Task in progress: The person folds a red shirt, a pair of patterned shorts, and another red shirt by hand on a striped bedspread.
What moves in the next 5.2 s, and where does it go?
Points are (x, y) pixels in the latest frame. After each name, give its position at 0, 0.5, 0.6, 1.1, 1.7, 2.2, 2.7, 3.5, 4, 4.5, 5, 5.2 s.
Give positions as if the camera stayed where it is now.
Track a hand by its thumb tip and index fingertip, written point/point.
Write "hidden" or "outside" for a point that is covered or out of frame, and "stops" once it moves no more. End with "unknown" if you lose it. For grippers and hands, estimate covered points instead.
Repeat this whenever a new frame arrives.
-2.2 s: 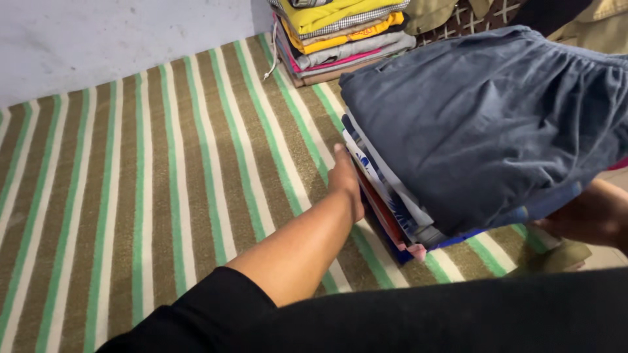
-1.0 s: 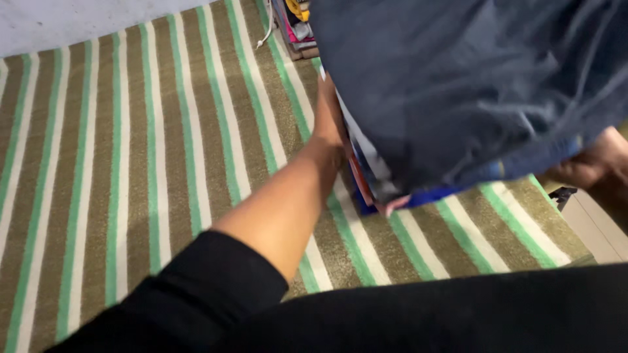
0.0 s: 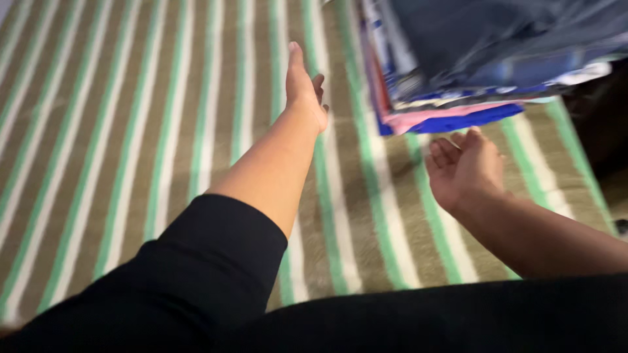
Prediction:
red T-shirt with navy sleeves: hidden outside outside outside outside outside outside (51, 274) (206, 298) (210, 287) (253, 255) (282, 234)
left hand: (292, 48)/(298, 65) outside/(13, 207) outside outside outside outside outside outside outside outside outside outside
right hand: (475, 132)/(454, 136) (168, 161)/(178, 163) (91, 191)/(107, 193) outside outside outside outside outside/(26, 304) outside outside outside outside

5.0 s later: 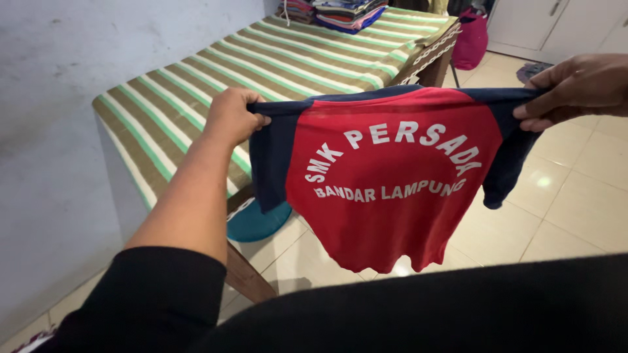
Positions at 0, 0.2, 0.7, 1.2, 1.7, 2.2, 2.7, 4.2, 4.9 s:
red T-shirt with navy sleeves: (388, 176) (385, 152) (450, 100) outside (257, 71) (241, 118) (246, 140) (281, 119) (281, 118)
left hand: (267, 121)/(265, 109) (274, 80)/(273, 74) outside/(372, 12) outside (92, 74)/(106, 64) (183, 139)/(180, 126) (290, 172)/(277, 151) (296, 224)/(277, 213) (280, 198)/(279, 180)
right hand: (515, 110)/(518, 110) (515, 73)/(522, 72) (596, 32)/(603, 44) outside (216, 105)/(229, 106) (226, 180)/(223, 188) (326, 122)/(318, 130) (389, 89)/(391, 93) (390, 87)/(393, 95)

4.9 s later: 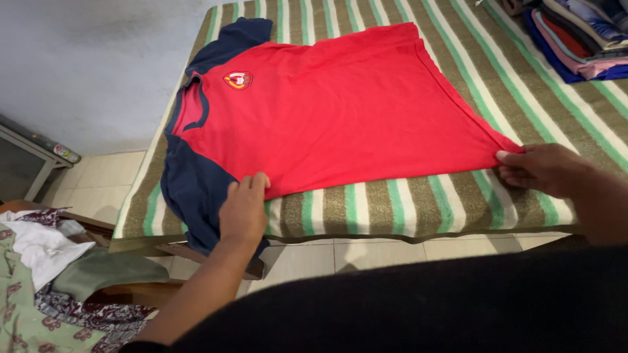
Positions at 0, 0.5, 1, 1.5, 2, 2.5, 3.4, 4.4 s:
red T-shirt with navy sleeves: (329, 116) (323, 120) (301, 115) (296, 116) (290, 109) (294, 115) (294, 134) (314, 152)
left hand: (254, 203)/(266, 185) (233, 204)/(231, 202) (156, 200)/(142, 192) (185, 131)/(179, 128) (176, 135)/(160, 123) (192, 149)/(174, 134) (155, 72)/(147, 77) (279, 72)/(275, 67)
right hand: (503, 154)/(500, 165) (490, 161)/(509, 139) (344, 167)/(346, 160) (259, 202)/(250, 193) (267, 201)/(238, 208) (314, 138)/(317, 115) (349, 120)/(349, 112) (433, 58)/(434, 63)

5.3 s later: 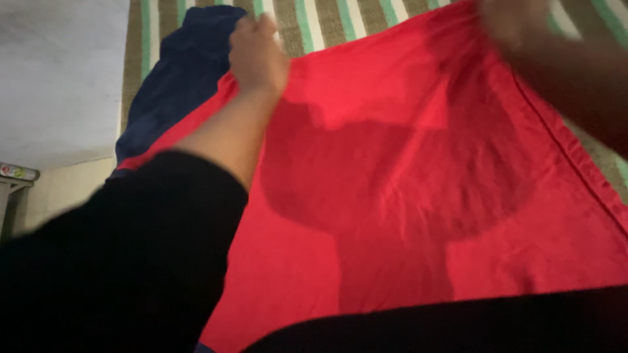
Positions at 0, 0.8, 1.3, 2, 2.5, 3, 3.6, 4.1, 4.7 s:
red T-shirt with navy sleeves: (363, 172) (360, 173) (360, 173) (320, 175) (335, 168) (335, 168) (335, 168) (335, 168) (357, 149)
left hand: (281, 46)/(281, 36) (324, 84)/(314, 53) (366, 127)/(349, 91) (115, 121)/(91, 117) (191, 152)/(161, 137) (297, 178)/(272, 148) (361, 222)/(332, 186) (201, 318)/(164, 305) outside

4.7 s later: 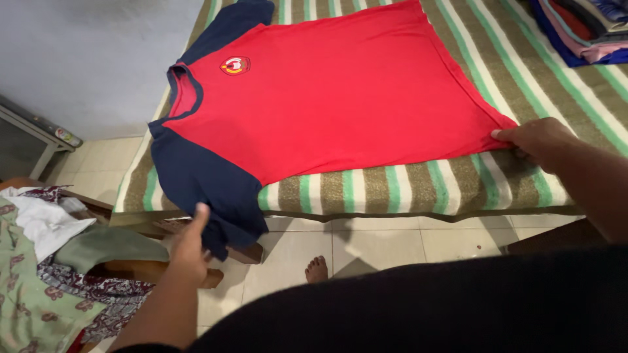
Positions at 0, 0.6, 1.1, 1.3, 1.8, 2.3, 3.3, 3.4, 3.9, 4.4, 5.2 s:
red T-shirt with navy sleeves: (329, 103) (330, 89) (322, 89) (319, 86) (321, 99) (312, 85) (322, 71) (322, 80) (318, 100) (313, 97) (313, 97)
left hand: (203, 211)/(207, 221) (141, 201)/(166, 191) (99, 69)/(120, 70) (120, 35)/(137, 42) (140, 99)/(134, 103) (147, 125)/(145, 128) (149, 118)/(145, 109) (150, 132)/(148, 122) (154, 157)/(136, 134) (300, 121)/(288, 96) (222, 111)/(208, 88)
right hand: (491, 140)/(515, 153) (516, 141)/(508, 129) (496, 51)/(493, 57) (486, 47)/(486, 52) (458, 96)/(472, 86) (472, 94)/(482, 110) (489, 94)/(497, 80) (495, 105)/(505, 95) (490, 101)/(514, 83) (338, 110)/(344, 85) (312, 72)/(316, 60)

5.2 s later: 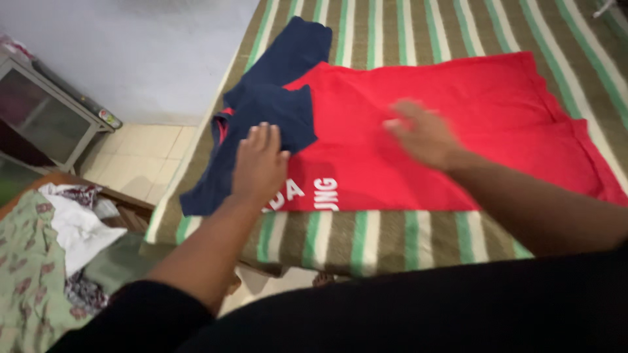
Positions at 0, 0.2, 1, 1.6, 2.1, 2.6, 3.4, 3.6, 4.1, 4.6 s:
red T-shirt with navy sleeves: (378, 137) (378, 137) (355, 163) (365, 160) (342, 138) (353, 144) (353, 138) stops
left hand: (284, 155)/(272, 127) (289, 139)/(274, 115) (235, 95)/(230, 82) (244, 100)/(239, 95) (183, 117)/(186, 126) (209, 203)/(203, 191) (212, 191)/(220, 178) (198, 195)/(206, 184) (199, 153)/(192, 153) (218, 147)/(212, 143)
right hand: (392, 125)/(396, 109) (294, 128)/(297, 113) (292, 108)/(292, 81) (302, 106)/(307, 106) (273, 133)/(269, 121) (287, 191)/(274, 191) (266, 203)/(250, 192) (264, 202)/(243, 193) (242, 176)/(233, 151) (255, 180)/(252, 150)

